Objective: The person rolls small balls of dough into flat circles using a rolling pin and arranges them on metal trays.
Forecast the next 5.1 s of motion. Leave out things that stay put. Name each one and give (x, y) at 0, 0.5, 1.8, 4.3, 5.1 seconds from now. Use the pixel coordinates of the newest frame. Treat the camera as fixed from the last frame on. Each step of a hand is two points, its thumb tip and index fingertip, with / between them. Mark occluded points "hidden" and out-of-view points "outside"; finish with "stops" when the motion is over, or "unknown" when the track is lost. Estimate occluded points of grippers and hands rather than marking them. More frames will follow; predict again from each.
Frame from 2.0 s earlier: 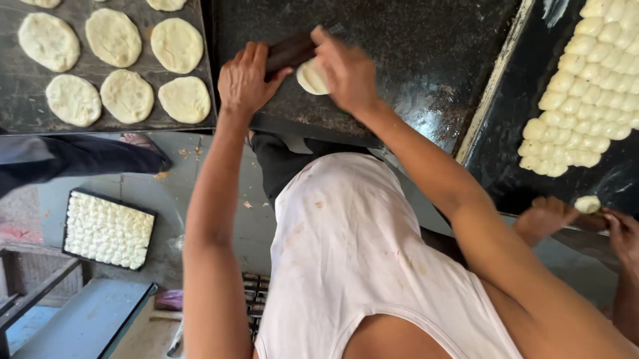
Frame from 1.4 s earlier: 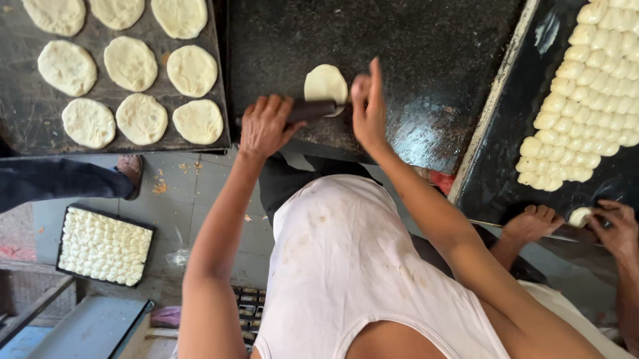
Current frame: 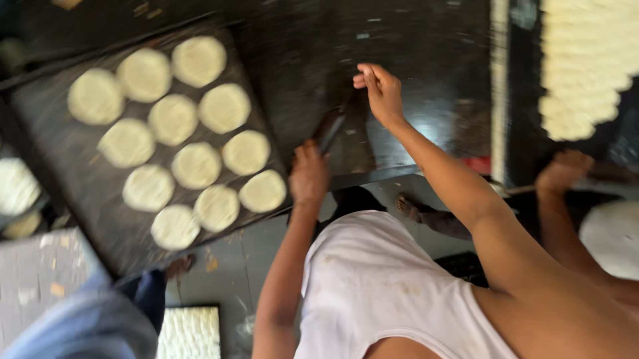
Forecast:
dark wooden rolling pin: (327, 130) (331, 123) (360, 159) (326, 129) (331, 133)
piece of pale dough: hidden hidden (354, 141) (141, 227) (141, 227)
left hand: (329, 155)/(310, 141) (333, 144)/(311, 133) (362, 173)/(340, 157) (332, 148)/(309, 143) (335, 149)/(313, 142)
right hand: (366, 64)/(360, 61) (434, 50)/(436, 35) (379, 132)/(375, 129) unknown

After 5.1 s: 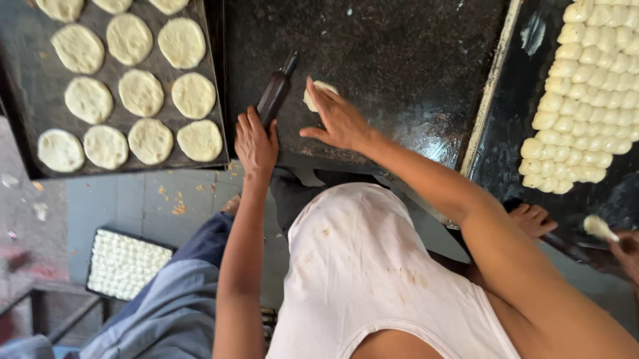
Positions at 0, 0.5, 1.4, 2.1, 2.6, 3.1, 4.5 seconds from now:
dark wooden rolling pin: (272, 98) (312, 109) hidden hidden (302, 89) (285, 92) (291, 84)
piece of pale dough: (319, 96) (323, 106) (213, 105) (86, 101) stops
left hand: (274, 116)/(250, 104) (309, 121)/(285, 100) (271, 131)/(253, 113) (277, 137)/(265, 118) (300, 110)/(281, 93) (289, 116)/(265, 101) (294, 108)/(271, 94)
right hand: (305, 131)/(314, 80) (330, 70)/(328, 67) (159, 113)/(166, 116) (150, 51)/(151, 47) unknown

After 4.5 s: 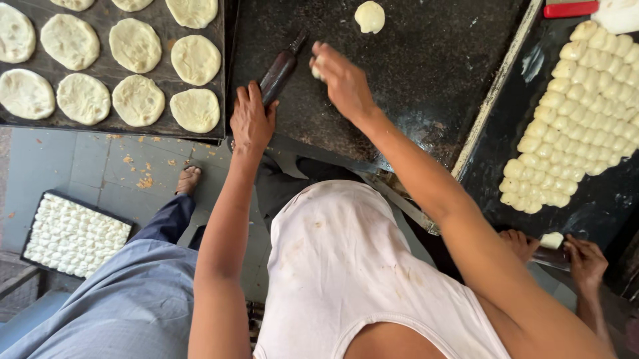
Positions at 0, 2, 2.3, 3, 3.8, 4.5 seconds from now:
dark wooden rolling pin: (277, 77) hidden hidden (303, 81) (316, 82) (353, 108)
piece of pale dough: (318, 70) hidden outside outside stops
piece of pale dough: (369, 17) (369, 17) (369, 17) (388, 32) (363, 94) (356, 83)
left hand: (276, 102)/(253, 82) (290, 127)/(285, 107) (295, 133)/(296, 120) (303, 104)/(282, 90) (319, 100)/(296, 84) (340, 123)/(337, 93)
right hand: (325, 75)/(312, 64) outside outside (393, 53)/(401, 27) (329, 137)/(346, 94) (385, 81)/(382, 78)

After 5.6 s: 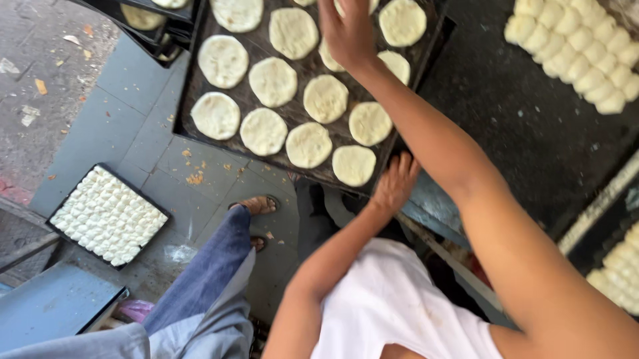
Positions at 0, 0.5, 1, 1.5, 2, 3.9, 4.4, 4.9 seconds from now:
dark wooden rolling pin: hidden (428, 168) (432, 170) (432, 169) (431, 174) (452, 134) (451, 159) (449, 190)
square metal baking tray: (310, 65) (310, 65) (332, 128) (159, 80) outside hidden outside outside
scratched square metal baking tray: hidden hidden hidden (324, 86) (324, 86) hidden (286, 32) (281, 44)
piece of pale dough: (216, 116) (216, 116) (199, 150) (64, 11) outside hidden hidden hidden
piece of pale dough: (223, 61) (223, 61) (213, 94) outside outside hidden hidden hidden
piece of pale dough: (237, 10) (237, 10) (251, 62) outside outside hidden hidden hidden
left hand: (408, 175)/(416, 151) (323, 164)/(289, 171) (334, 199)/(313, 186) (58, 193)/(73, 142) outside unknown

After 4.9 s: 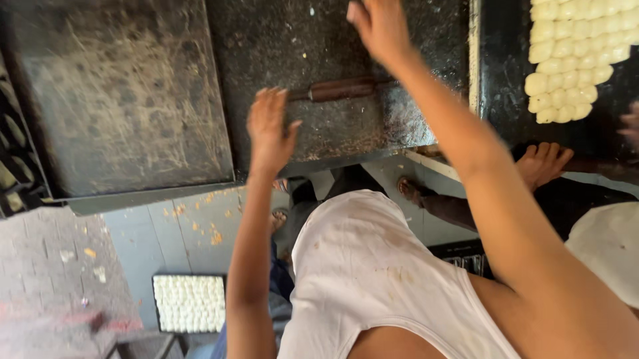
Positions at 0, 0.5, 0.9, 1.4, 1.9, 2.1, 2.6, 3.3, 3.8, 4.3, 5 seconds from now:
dark wooden rolling pin: (341, 90) (284, 88) (261, 90) (263, 88) (293, 73) (299, 92) (257, 110) (263, 119) (275, 79) (268, 80) (270, 82)
piece of pale dough: hidden (349, 37) (324, 25) (323, 87) (309, 89) (307, 76) (311, 83) (199, 146) (205, 140) stops
piece of pale dough: hidden hidden hidden hidden hidden hidden hidden hidden hidden (332, 41) (314, 71)
left hand: (296, 123)/(280, 92) (284, 109)/(259, 96) (266, 109)/(240, 103) (269, 100)/(242, 95) (288, 79)/(254, 64) (298, 108)/(275, 80) (263, 130)/(237, 122) (262, 144)/(250, 130) (279, 100)/(255, 91) (274, 100)/(248, 91) (273, 105)/(248, 91)

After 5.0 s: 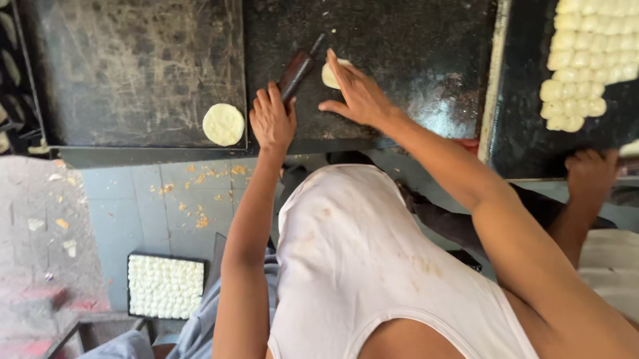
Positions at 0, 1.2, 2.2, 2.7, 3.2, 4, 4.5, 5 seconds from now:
dark wooden rolling pin: (294, 77) (275, 89) (276, 96) (277, 98) (276, 96) (272, 93) (297, 100) (255, 108)
piece of pale dough: (336, 74) (331, 80) (212, 71) (200, 81) stops
piece of pale dough: hidden hidden hidden hidden hidden (316, 81) (300, 101) (289, 103)
left hand: (292, 100)/(270, 83) (280, 108)/(256, 103) (273, 125)/(256, 110) (278, 120)/(258, 107) (280, 112)/(256, 101) (277, 113)/(251, 98) (297, 110)/(275, 87) (261, 125)/(238, 117)
right hand: (327, 108)/(333, 60) (305, 82)/(306, 78) (195, 86)/(199, 81) outside unknown

